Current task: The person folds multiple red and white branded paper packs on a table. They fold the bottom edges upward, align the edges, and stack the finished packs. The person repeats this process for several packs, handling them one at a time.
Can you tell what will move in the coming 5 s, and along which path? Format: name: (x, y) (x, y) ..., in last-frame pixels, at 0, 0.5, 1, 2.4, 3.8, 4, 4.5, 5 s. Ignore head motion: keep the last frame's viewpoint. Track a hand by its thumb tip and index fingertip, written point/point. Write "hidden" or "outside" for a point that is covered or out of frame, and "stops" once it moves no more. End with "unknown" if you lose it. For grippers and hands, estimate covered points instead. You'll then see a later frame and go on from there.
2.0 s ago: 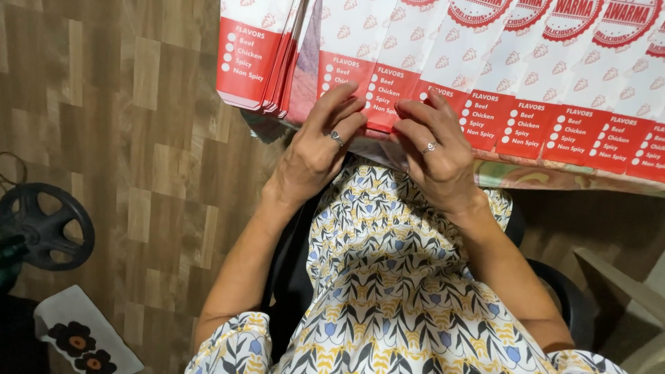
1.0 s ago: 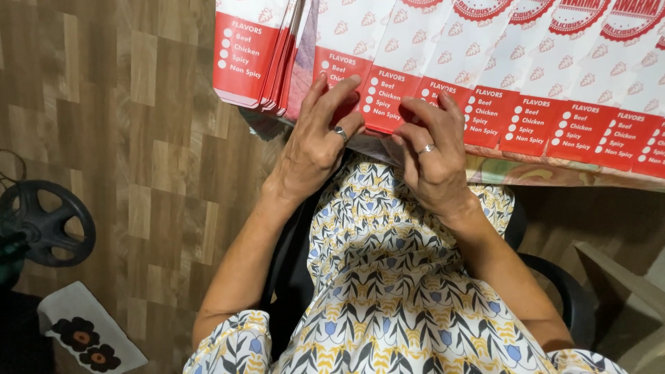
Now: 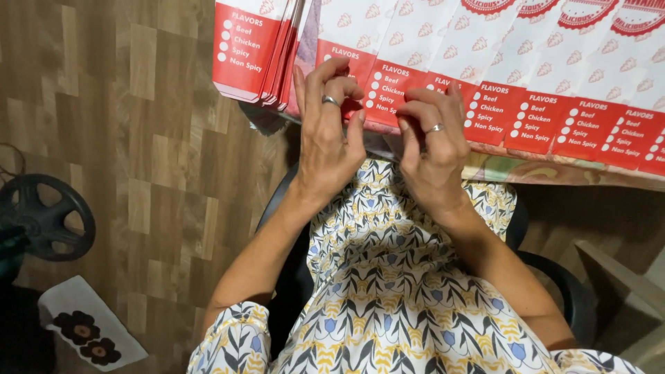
left hand: (357, 106)/(358, 98) (368, 104)/(356, 89) (360, 105)/(359, 89) (307, 101)/(308, 93) (319, 91)/(309, 83) (306, 89)/(305, 78) (298, 91)/(307, 81) (307, 102)/(308, 84)
right hand: (408, 114)/(403, 109) (411, 113)/(404, 105) (400, 115)/(401, 104) (340, 114)/(343, 105) (337, 93)/(345, 97) (343, 93)/(347, 97) (317, 90)/(340, 89) (348, 106)/(341, 97)

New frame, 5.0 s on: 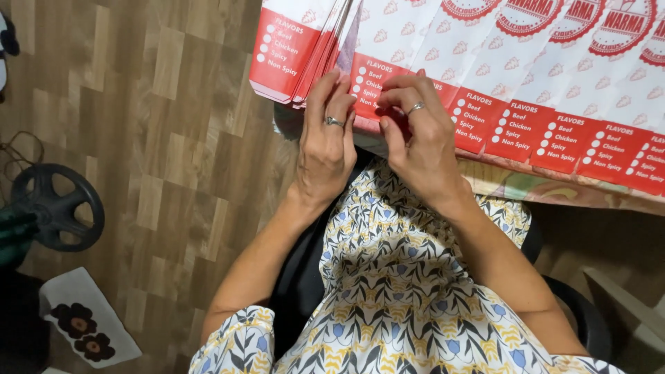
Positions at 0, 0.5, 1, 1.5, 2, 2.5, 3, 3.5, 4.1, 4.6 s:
left hand: (348, 106)/(351, 89) (355, 112)/(354, 98) (349, 109)/(350, 93) (350, 112)/(346, 101) (353, 110)/(344, 102) (347, 106)/(340, 99) (342, 108)/(343, 97) (357, 110)/(349, 96) (425, 99)/(435, 80) outside
right hand: (387, 113)/(382, 103) (388, 115)/(391, 115) (376, 118)/(388, 121) (376, 122)/(386, 129) (359, 115)/(370, 108) (373, 116)/(381, 112) (367, 112)/(381, 109) (380, 119)/(389, 105) (514, 109)/(562, 58) outside

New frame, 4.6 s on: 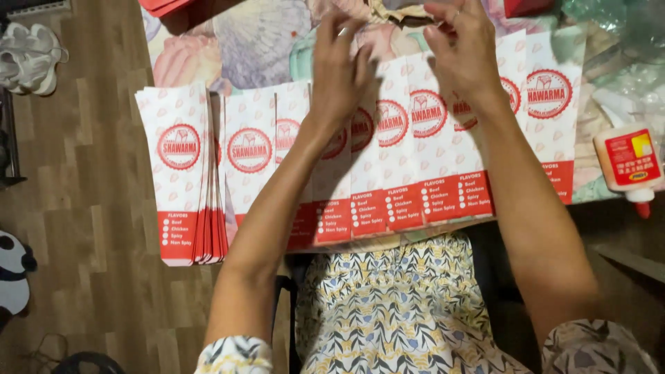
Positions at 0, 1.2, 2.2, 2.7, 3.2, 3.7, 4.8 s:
left hand: (368, 44)/(366, 20) outside/(386, 2) (376, 29)/(367, 8) (374, 29)/(367, 11) (365, 27)/(363, 21) (371, 23)/(350, 21) (219, 162)/(212, 174)
right hand: (428, 26)/(425, 5) (407, 3)/outside (400, 7)/outside outside outside (393, 20)/(402, 16) (526, 141)/(546, 120)

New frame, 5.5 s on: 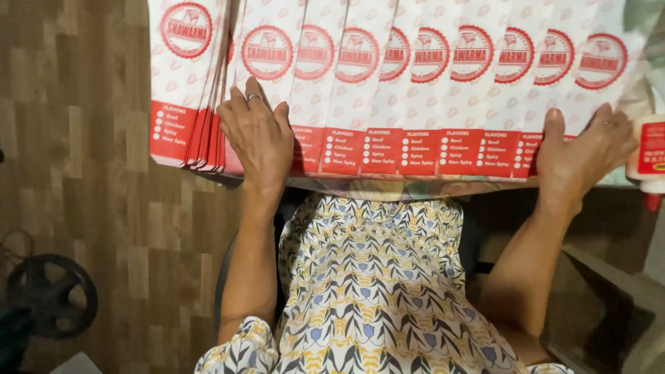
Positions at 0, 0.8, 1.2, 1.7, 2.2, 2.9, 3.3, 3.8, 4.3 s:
batch of red and white shawarma paper packs: (426, 81) (409, 85) (397, 85) (386, 83) (380, 82) (391, 82) (405, 70) (376, 94) (388, 101)
left hand: (280, 105)/(251, 88) (332, 115)/(308, 87) (329, 103)/(295, 68) (351, 109)/(324, 73) (375, 110)/(349, 70) (347, 98)/(330, 68) (364, 88)/(345, 62) (369, 99)/(363, 81) (393, 97)/(364, 73)
right hand: (555, 110)/(603, 107) (502, 131)/(533, 96) (471, 132)/(499, 97) (434, 134)/(450, 91) (398, 115)/(395, 104) (366, 117)/(385, 100) (418, 107)/(419, 93) (453, 108)/(451, 102) (441, 142)/(476, 110)

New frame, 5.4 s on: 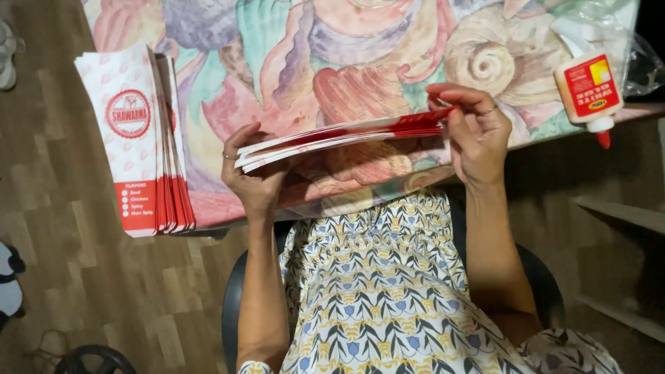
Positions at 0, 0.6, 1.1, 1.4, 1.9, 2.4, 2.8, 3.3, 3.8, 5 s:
right hand: (449, 107)/(444, 96) (454, 100)/(455, 94) (435, 104)/(446, 90) (451, 110)/(457, 89) (444, 106)/(448, 94) (446, 118)/(445, 110) (435, 117)/(437, 108) (442, 111)/(439, 99) (445, 125)/(442, 120) (422, 144)/(434, 100)

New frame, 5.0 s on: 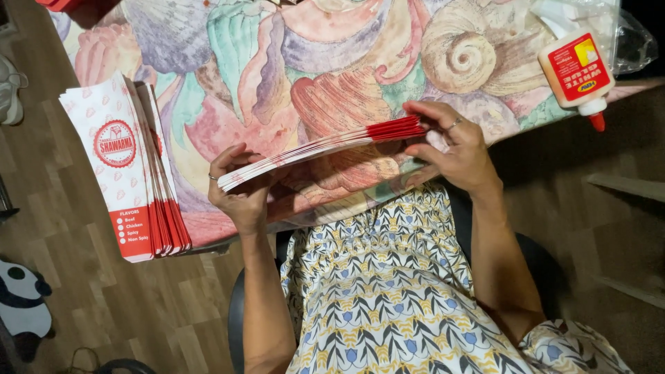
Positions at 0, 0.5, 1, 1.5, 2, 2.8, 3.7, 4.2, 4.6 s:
batch of red and white shawarma paper packs: (324, 145) (324, 147) (323, 152) (352, 221) (319, 272) (341, 251) (330, 238) (324, 242) (315, 251)
left hand: (278, 161)/(242, 146) (283, 164)/(237, 141) (277, 169)/(239, 152) (322, 276)/(275, 228) (422, 316)/(397, 301) (405, 282)/(372, 288) (385, 243)/(366, 257) (375, 233)/(365, 247) (305, 226)/(289, 255)
right hand: (400, 151)/(408, 105) (396, 149)/(419, 91) (408, 142)/(411, 136) (448, 233)/(474, 195) (421, 276)/(405, 259) (397, 269)/(399, 262) (399, 245)/(393, 237) (390, 240)/(377, 231) (437, 200)/(432, 196)

